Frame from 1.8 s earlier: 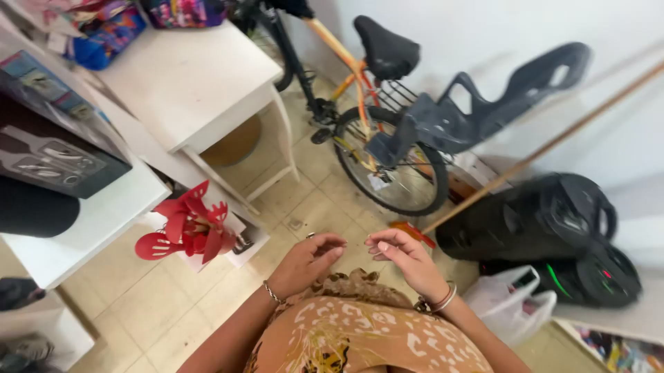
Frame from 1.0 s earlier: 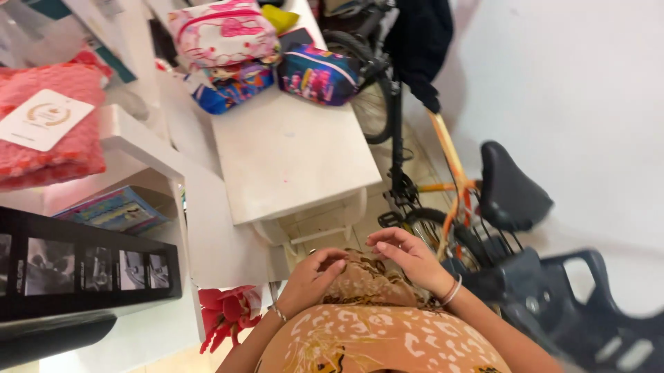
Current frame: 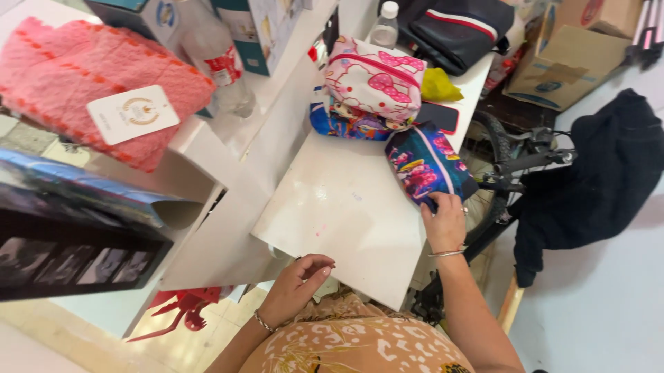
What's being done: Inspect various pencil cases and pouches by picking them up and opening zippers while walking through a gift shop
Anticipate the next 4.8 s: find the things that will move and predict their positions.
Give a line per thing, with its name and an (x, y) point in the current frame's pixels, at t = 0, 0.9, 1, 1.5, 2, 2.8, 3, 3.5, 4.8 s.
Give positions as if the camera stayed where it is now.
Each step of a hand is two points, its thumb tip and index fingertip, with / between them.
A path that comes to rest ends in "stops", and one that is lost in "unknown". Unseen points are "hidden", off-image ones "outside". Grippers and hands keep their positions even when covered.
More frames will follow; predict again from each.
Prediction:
dark teal and purple cartoon-girls pouch: (430, 166) (355, 250) (341, 272) (300, 309) outside outside outside outside outside
left hand: (327, 270)/(334, 264) (278, 293)/(271, 262) (270, 297)/(258, 263) (224, 358)/(227, 303) outside outside outside outside outside
right hand: (424, 206)/(432, 195) (383, 276)/(385, 268) (381, 290)/(382, 281) (347, 296)/(350, 291) (240, 346)/(237, 338) outside outside outside outside

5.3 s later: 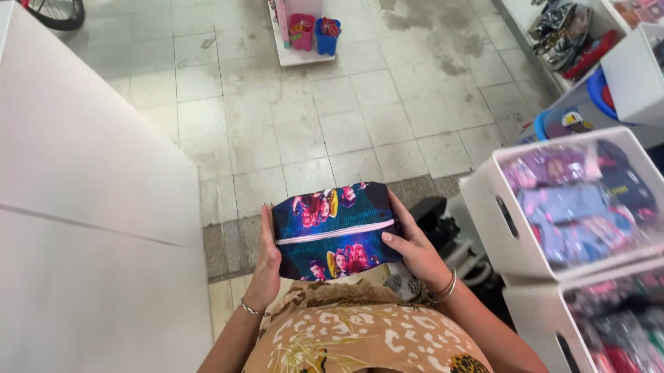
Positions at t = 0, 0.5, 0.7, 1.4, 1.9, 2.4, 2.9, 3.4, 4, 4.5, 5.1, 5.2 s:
dark teal and purple cartoon-girls pouch: (335, 232) (353, 29) outside outside outside outside outside outside outside outside outside outside
left hand: (274, 249)/(263, 208) (299, 41)/(297, 26) (339, 10)/outside outside outside outside outside outside outside outside outside outside
right hand: (379, 234)/(388, 192) (400, 41)/(407, 29) (418, 9)/(424, 8) outside outside outside outside outside outside outside outside outside

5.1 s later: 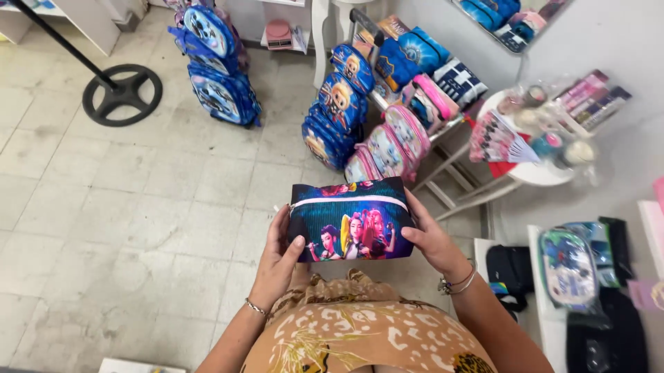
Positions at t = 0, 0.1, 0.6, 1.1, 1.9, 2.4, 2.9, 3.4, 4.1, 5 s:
dark teal and purple cartoon-girls pouch: (350, 220) (332, 183) (336, 51) outside (428, 2) (433, 26) (429, 29) (426, 30) (426, 30) hidden
left hand: (301, 239)/(284, 205) (285, 196)/(270, 171) (290, 49)/(289, 45) outside outside (412, 17)/(412, 19) (407, 22)/(409, 19) outside (414, 118)/(415, 131) outside
right hand: (397, 230)/(401, 187) (378, 195)/(386, 159) (368, 71)/(387, 48) outside (443, 15)/(451, 23) (441, 38)/(453, 41) (428, 51)/(443, 48) (414, 22)/(423, 23) (386, 163)/(391, 164) outside

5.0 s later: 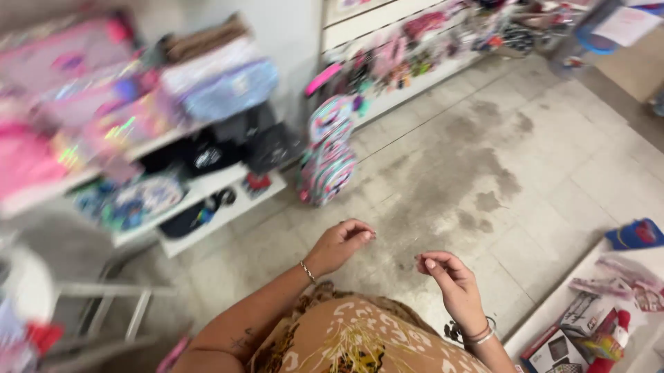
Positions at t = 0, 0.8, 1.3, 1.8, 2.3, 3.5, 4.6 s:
left hand: (368, 235)/(373, 234) (587, 114)/(587, 118) (654, 40)/(650, 46) outside outside outside outside
right hand: (430, 264)/(424, 257) (623, 141)/(615, 138) outside outside outside outside outside

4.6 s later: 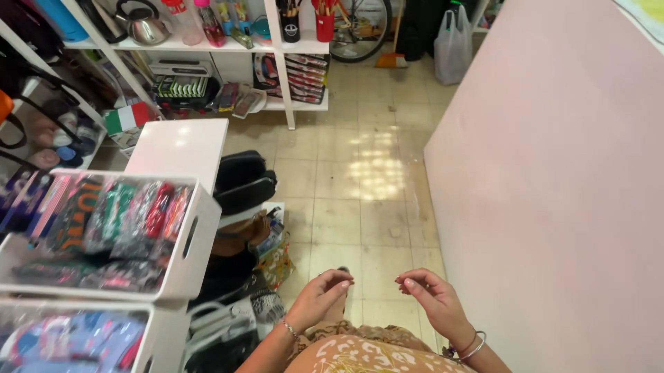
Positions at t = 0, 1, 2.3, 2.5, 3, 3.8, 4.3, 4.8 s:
left hand: (347, 283)/(353, 280) (414, 24)/(415, 31) outside outside outside outside outside outside
right hand: (410, 283)/(400, 280) (441, 31)/(436, 31) outside outside outside outside outside outside

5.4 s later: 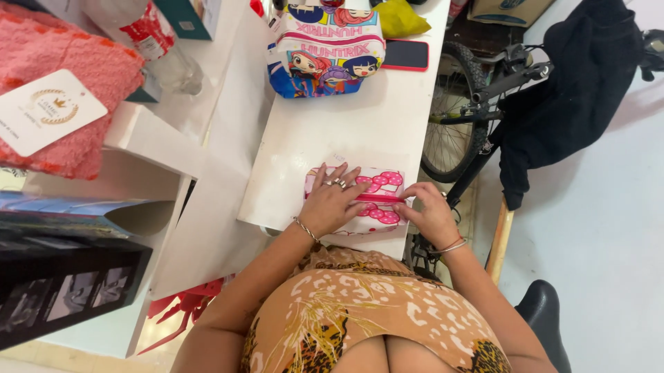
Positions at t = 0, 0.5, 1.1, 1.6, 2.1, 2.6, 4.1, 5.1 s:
pink and white Hello Kitty pouch: (358, 200) (355, 200) (362, 189) (361, 200) (364, 203) (361, 210) (367, 196) (376, 200)
left hand: (367, 207)/(369, 186) (356, 203)/(361, 189) (333, 186)/(336, 179) (357, 198)/(361, 178) (361, 218)/(354, 212) (352, 175)/(358, 167) (361, 195)/(359, 174) (365, 201)/(360, 188)
right hand: (398, 207)/(402, 196) (397, 205)/(401, 201) (394, 209)/(400, 186) (392, 203)/(393, 198) (410, 178)/(405, 172) (387, 184)/(387, 180) (408, 199)/(409, 198) (407, 199)/(404, 199)

